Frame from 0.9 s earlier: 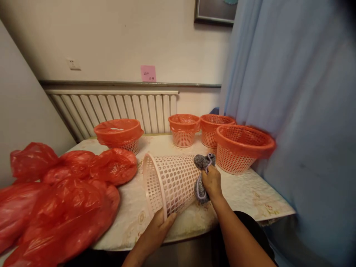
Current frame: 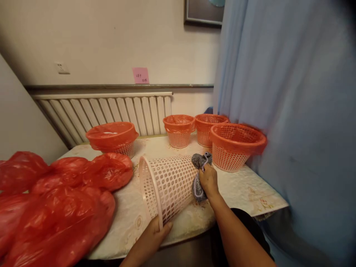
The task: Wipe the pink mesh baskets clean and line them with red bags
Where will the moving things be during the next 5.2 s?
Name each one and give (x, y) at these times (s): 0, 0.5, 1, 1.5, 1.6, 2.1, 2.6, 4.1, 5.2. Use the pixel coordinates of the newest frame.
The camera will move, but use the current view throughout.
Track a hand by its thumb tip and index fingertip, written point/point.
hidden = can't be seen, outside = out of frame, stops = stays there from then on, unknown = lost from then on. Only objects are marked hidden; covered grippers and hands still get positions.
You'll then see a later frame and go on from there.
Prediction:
unlined pale pink mesh basket: (169, 185) (168, 180) (168, 184) (168, 184) (167, 185) (166, 182) (158, 191) (162, 194) (163, 195)
gray cleaning cloth: (200, 171) (166, 194) (199, 170) (169, 188) (179, 181) (195, 171) (169, 181) (165, 167) (184, 163)
left hand: (173, 218)/(175, 206) (170, 203)/(172, 192) (172, 212)/(177, 203) (173, 214)/(178, 207) (173, 216)/(178, 207) (169, 204)/(170, 190) (184, 213)/(188, 200) (148, 182)/(153, 174) (149, 183)/(154, 182)
right hand: (201, 169)/(197, 167) (172, 202)/(163, 200) (200, 171)/(196, 167) (175, 196)/(165, 195) (184, 185)/(176, 182) (197, 173)/(192, 169) (168, 193)/(164, 190) (148, 192)/(144, 194) (181, 173)/(183, 167)

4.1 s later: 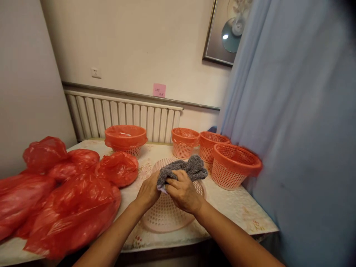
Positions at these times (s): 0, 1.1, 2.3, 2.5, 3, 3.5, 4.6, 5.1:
gray cleaning cloth: (181, 170) (193, 171) (197, 175) (182, 174) (183, 173) (200, 175) (186, 172) (194, 175)
left hand: (161, 181)/(166, 175) (162, 183)/(165, 183) (155, 185)/(159, 184) (156, 185)/(160, 180) (156, 185)/(161, 182) (157, 186)/(161, 184) (159, 182)/(167, 173) (159, 184)/(165, 176)
right hand: (167, 187)/(162, 188) (190, 179)/(190, 174) (184, 180)/(182, 176) (160, 191)/(162, 187) (162, 181)/(167, 178) (196, 181)/(198, 184) (169, 180)/(171, 174) (183, 180)/(186, 177)

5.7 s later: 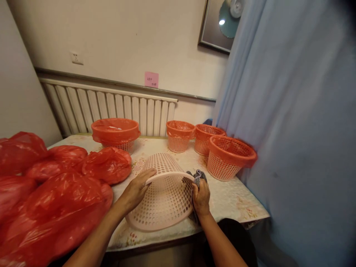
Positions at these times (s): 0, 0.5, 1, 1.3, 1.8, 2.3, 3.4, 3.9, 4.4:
gray cleaning cloth: (199, 180) (195, 190) (195, 187) (201, 184) (212, 189) (216, 181) (218, 191) (215, 173) (214, 199)
left hand: (151, 181)/(157, 173) (144, 184)/(148, 174) (133, 194)/(135, 182) (134, 196)/(136, 184) (134, 196)/(135, 185) (134, 196)/(135, 185) (134, 199)/(131, 194) stops
right hand: (194, 183)/(194, 181) (193, 192)/(191, 188) (195, 179)/(193, 178) (210, 169)/(209, 168) (220, 169)/(217, 168) (229, 167)/(226, 162) (229, 173)/(223, 166) (229, 154)/(225, 153) (240, 191)/(242, 190)

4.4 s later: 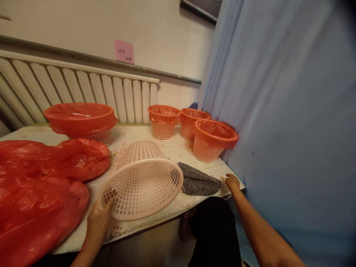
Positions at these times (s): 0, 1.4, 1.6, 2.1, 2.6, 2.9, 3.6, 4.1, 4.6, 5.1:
unlined pale pink mesh basket: (142, 180) (143, 182) (144, 182) (147, 181) (149, 181) (150, 181) (144, 187) stops
gray cleaning cloth: (198, 181) (158, 169) (158, 160) (164, 160) (177, 165) (180, 181) (169, 160) (169, 163) (174, 170) (178, 176)
left hand: (114, 195)/(108, 190) (117, 197)/(116, 189) (117, 198)/(116, 190) (120, 197)/(122, 186) (120, 198)/(122, 186) (120, 199)/(122, 187) (125, 192)/(123, 177) (120, 194)/(131, 179) (114, 199)/(125, 182) (114, 201)/(124, 183)
right hand: (221, 171)/(223, 170) (159, 157)/(154, 153) (137, 179)/(128, 160) (154, 167)/(151, 157) (176, 165)/(179, 157) (182, 172)/(188, 167) (165, 166)/(162, 158) (166, 169)/(164, 162) (172, 171)/(175, 165) (177, 173)/(181, 168)

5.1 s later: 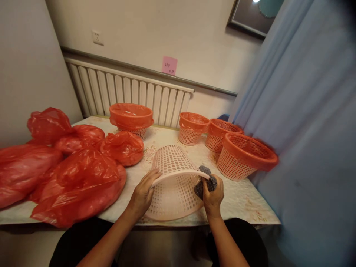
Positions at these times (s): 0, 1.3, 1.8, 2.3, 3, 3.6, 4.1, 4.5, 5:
gray cleaning cloth: (205, 182) (209, 173) (200, 170) (204, 184) (196, 206) (202, 169) (205, 176) (204, 193) (200, 197)
left hand: (150, 187)/(160, 175) (154, 185)/(156, 170) (155, 183)/(165, 171) (153, 186)/(162, 173) (147, 190)/(153, 176) (153, 186)/(153, 171) (150, 190)/(158, 175) (149, 190)/(155, 176) (145, 197)/(146, 187)
right hand: (205, 179)/(209, 175) (205, 175)/(205, 168) (198, 174)/(196, 166) (206, 180)/(210, 176) (201, 194)/(208, 193) (199, 171)/(198, 165) (203, 176)/(205, 170) (207, 185)/(213, 182) (204, 186)/(210, 182)

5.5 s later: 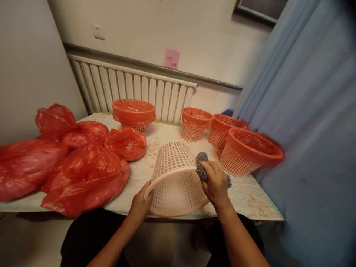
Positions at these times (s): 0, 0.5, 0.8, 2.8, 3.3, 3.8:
unlined pale pink mesh basket: (177, 179) (178, 179) (177, 179) (197, 187) stops
gray cleaning cloth: (204, 168) (206, 197) (204, 219) (182, 166) (182, 165) (188, 163)
left hand: (153, 190)/(153, 181) (151, 192)/(153, 183) (151, 190)/(153, 184) (169, 172)/(172, 164) (170, 170)/(173, 155) (171, 174)/(177, 157)
right hand: (202, 173)/(199, 163) (210, 186)/(216, 183) (207, 205)/(210, 199) (175, 178)/(174, 176) (175, 178)/(170, 174) (175, 172)/(172, 168)

